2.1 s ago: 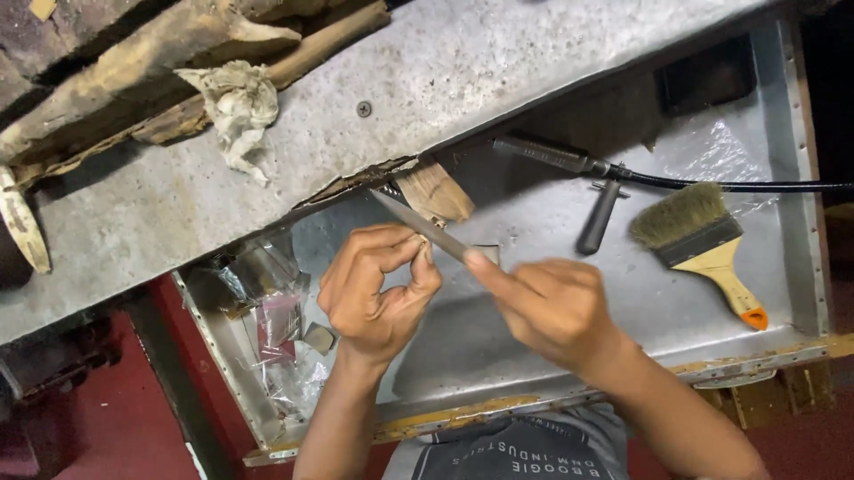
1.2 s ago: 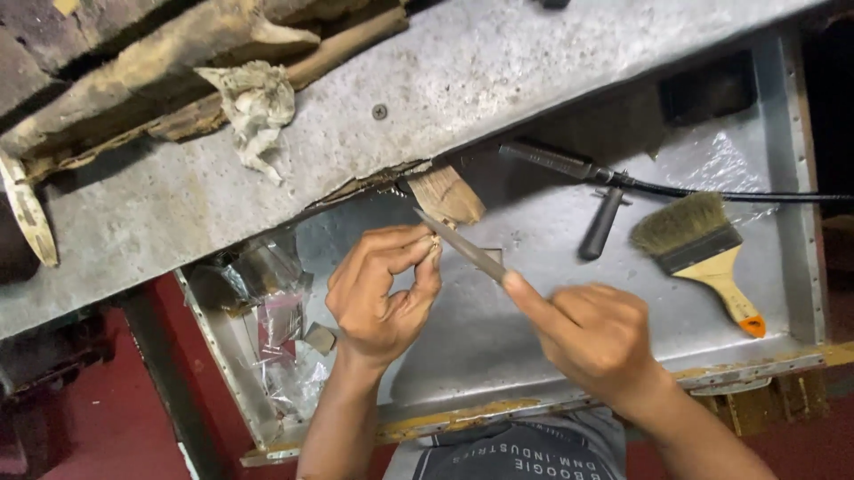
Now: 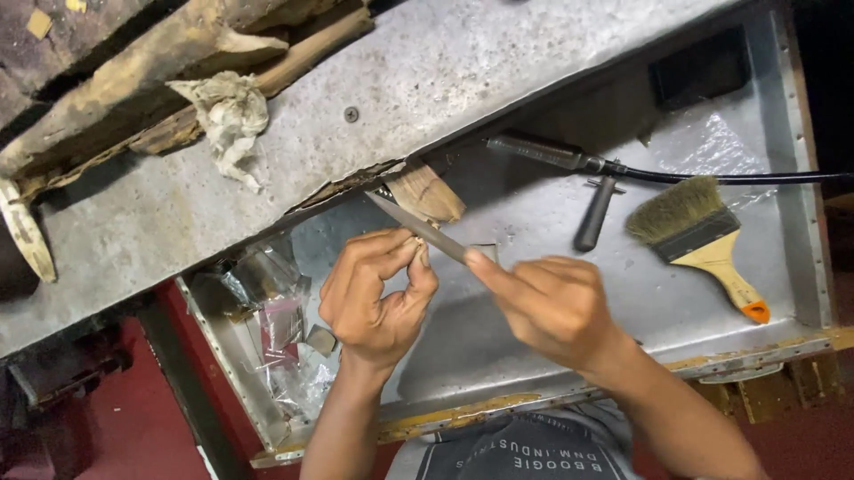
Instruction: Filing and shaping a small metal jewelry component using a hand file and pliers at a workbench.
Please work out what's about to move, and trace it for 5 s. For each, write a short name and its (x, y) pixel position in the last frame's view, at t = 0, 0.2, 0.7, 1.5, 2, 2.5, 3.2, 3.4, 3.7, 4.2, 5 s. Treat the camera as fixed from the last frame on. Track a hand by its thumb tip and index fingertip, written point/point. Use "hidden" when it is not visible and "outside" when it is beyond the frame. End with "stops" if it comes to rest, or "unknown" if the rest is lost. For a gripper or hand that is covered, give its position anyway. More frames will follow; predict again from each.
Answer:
pointed steel hand file: (436, 237) (450, 242) (442, 236) (485, 259) (429, 229) (474, 253) (471, 254) (425, 229) (444, 239) (460, 245) (485, 259)
right hand: (503, 265)/(469, 254) (510, 277)/(482, 263) (509, 264)/(476, 254) (547, 284)/(511, 272) (488, 262)/(459, 250) (531, 280)/(505, 269) (530, 285)/(505, 270) (487, 262)/(458, 249) (503, 269)/(475, 254) (521, 274)/(492, 261) (552, 288)/(509, 273)

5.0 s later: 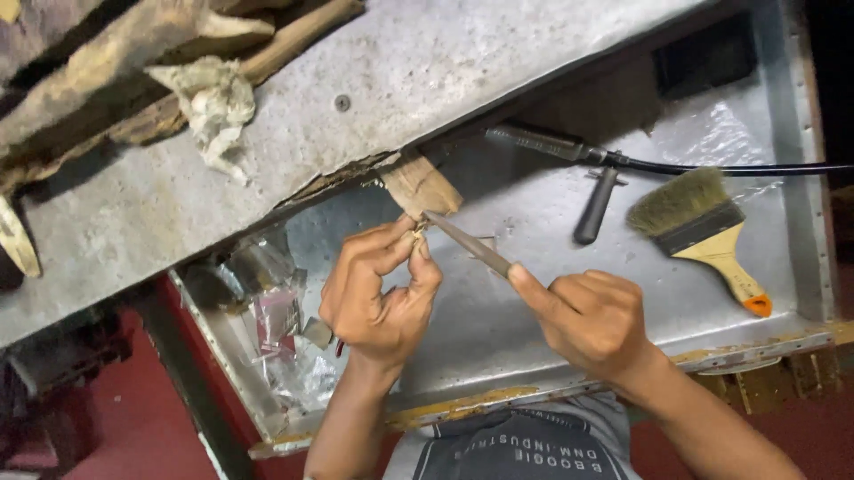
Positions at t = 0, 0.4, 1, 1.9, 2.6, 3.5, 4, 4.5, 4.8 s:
pointed steel hand file: (482, 251) (466, 242) (482, 250) (421, 219) (428, 227) (466, 318) (493, 282) (503, 259) (508, 256)
small metal jewelry piece: (419, 229) (419, 230) (420, 229) (415, 233) (421, 234) (463, 339) (485, 330) (488, 304) (439, 226)
left hand: (415, 234)/(415, 240) (415, 232)/(416, 241) (415, 233)/(415, 239) (411, 234)/(411, 240) (411, 233)/(411, 240) (462, 338)/(467, 325) (457, 320)/(467, 293) (468, 308)/(467, 313) (420, 232)/(420, 251)
right hand: (550, 281)/(507, 265) (527, 272)/(492, 261) (538, 275)/(506, 262) (493, 249)/(456, 240) (507, 256)/(462, 243) (467, 341)/(459, 320) (495, 328)/(493, 315) (498, 310)/(504, 296) (541, 297)/(542, 274)

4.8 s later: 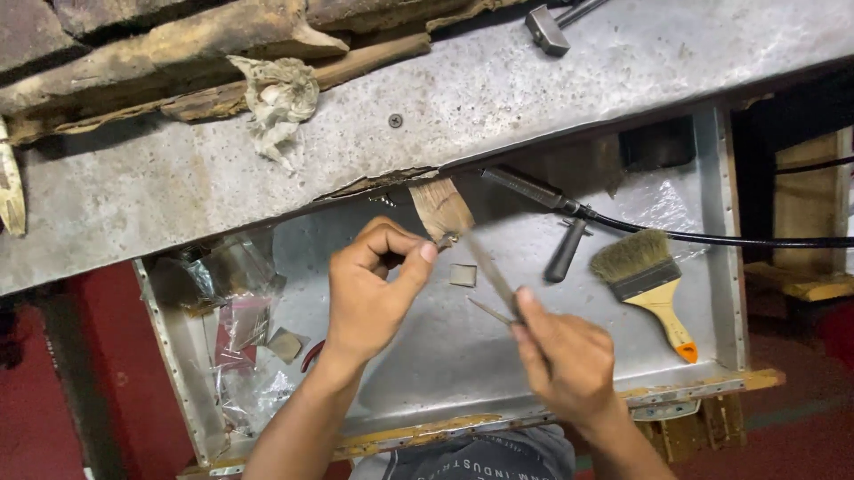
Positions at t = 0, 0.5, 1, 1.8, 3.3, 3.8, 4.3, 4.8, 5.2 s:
pointed steel hand file: (496, 280) (445, 254) (458, 266) (464, 270) (450, 258) (458, 264) (473, 278) (453, 259) (474, 282)
small metal jewelry piece: (446, 243) (428, 239) (431, 238) (433, 237) (433, 239) (435, 238) stops
left hand: (429, 246)/(425, 264) (420, 237)/(417, 246) stops
right hand: (520, 320)/(528, 298) (482, 296)/(467, 276) (487, 304)/(471, 286) (495, 305)/(478, 289) (485, 294)/(467, 274) (489, 301)/(471, 281) (502, 312)/(486, 295) (486, 295)/(468, 277) (501, 316)/(486, 301)

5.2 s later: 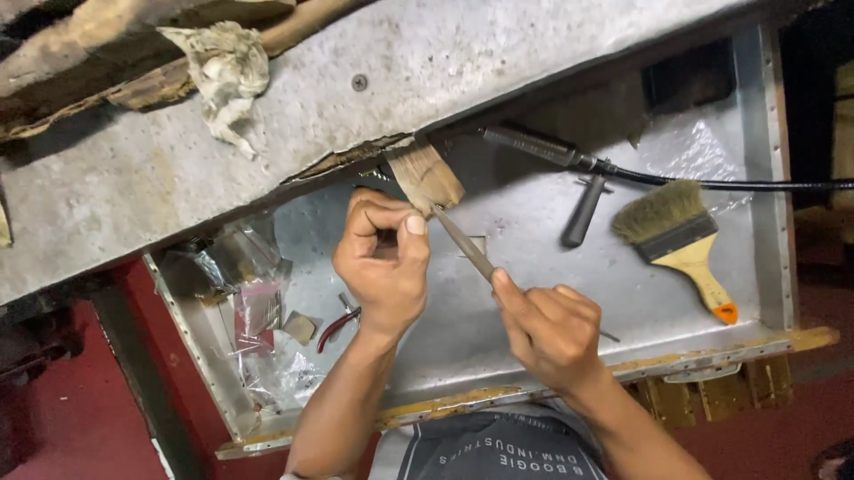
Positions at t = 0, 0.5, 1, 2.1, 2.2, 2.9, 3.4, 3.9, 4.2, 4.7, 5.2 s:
pointed steel hand file: (475, 255) (447, 234) (445, 230) (488, 205) (505, 237) (499, 230) (510, 218) (461, 240) (469, 236) (465, 229) (448, 211)
small metal jewelry piece: (431, 212) (421, 216) (420, 215) (440, 236) (449, 266) (470, 299) (473, 296) (425, 222) (427, 218) stops
left hand: (414, 214)/(413, 223) (410, 213)/(409, 222) (409, 214)/(408, 222) (424, 237)/(421, 244) (436, 271)/(433, 270) (482, 312)/(475, 286) (468, 310)/(458, 298) (422, 230)/(415, 218) (419, 224)/(418, 220) (427, 219)/(422, 220) (426, 216)/(424, 213)
right hand: (508, 289)/(489, 275) (492, 266)/(466, 251) (492, 260)/(465, 243) (515, 256)/(511, 234) (516, 272)/(537, 226) (477, 300)/(479, 296) (495, 289)/(492, 297) (508, 282)/(482, 261) (518, 272)/(490, 255) (512, 260)/(480, 246) (487, 247)/(465, 234)

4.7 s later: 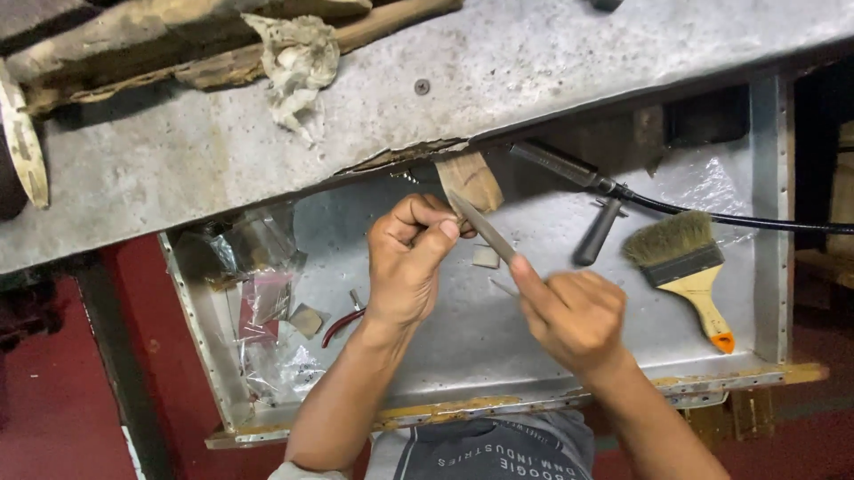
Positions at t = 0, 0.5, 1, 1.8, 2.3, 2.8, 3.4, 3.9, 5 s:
pointed steel hand file: (494, 239) (459, 223) (484, 247) (445, 223) (489, 254) (461, 228) (490, 260) (449, 228) (445, 231)
right hand: (535, 272)/(508, 255) (513, 258)/(494, 243) (539, 278)/(519, 266) (516, 252)/(480, 241) (547, 279)/(521, 269) (519, 257)/(491, 246) (549, 287)/(524, 277) (519, 248)/(481, 234) (513, 253)/(483, 241)

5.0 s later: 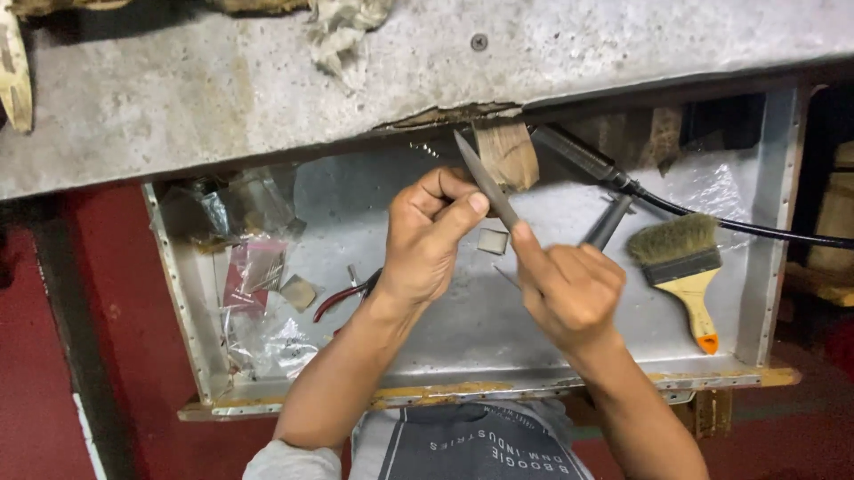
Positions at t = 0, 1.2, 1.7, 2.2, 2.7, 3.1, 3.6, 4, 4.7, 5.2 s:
pointed steel hand file: (496, 199) (530, 230) (496, 204) (533, 235) (501, 189) (582, 259) (578, 312) stops
small metal jewelry piece: (488, 200) (494, 201) (487, 202) (494, 199) (493, 200) (441, 264) (449, 274) (451, 292) (427, 290) (424, 297)
wide paintbrush with orange-tipped handle: (683, 277) (683, 277) (683, 277) (683, 277) (683, 277) (683, 277) (681, 277) (683, 332) (538, 328) (591, 241)
left hand: (482, 202)/(477, 198) (488, 201)/(481, 200) (483, 200)/(477, 201) (484, 201)/(481, 200) (487, 201)/(485, 200) (432, 271)/(432, 266) (429, 285)/(439, 279) (430, 301)/(443, 290) (416, 310)/(420, 295) (419, 305)/(427, 298)
right hand: (537, 236)/(510, 220) (567, 265)/(540, 253) (533, 243)/(508, 226) (568, 271)/(545, 255) (544, 229)/(519, 209) (583, 300)/(595, 280) (682, 331)/(704, 298) (707, 306)/(766, 319) (534, 289)/(535, 263) (568, 249)/(597, 240)

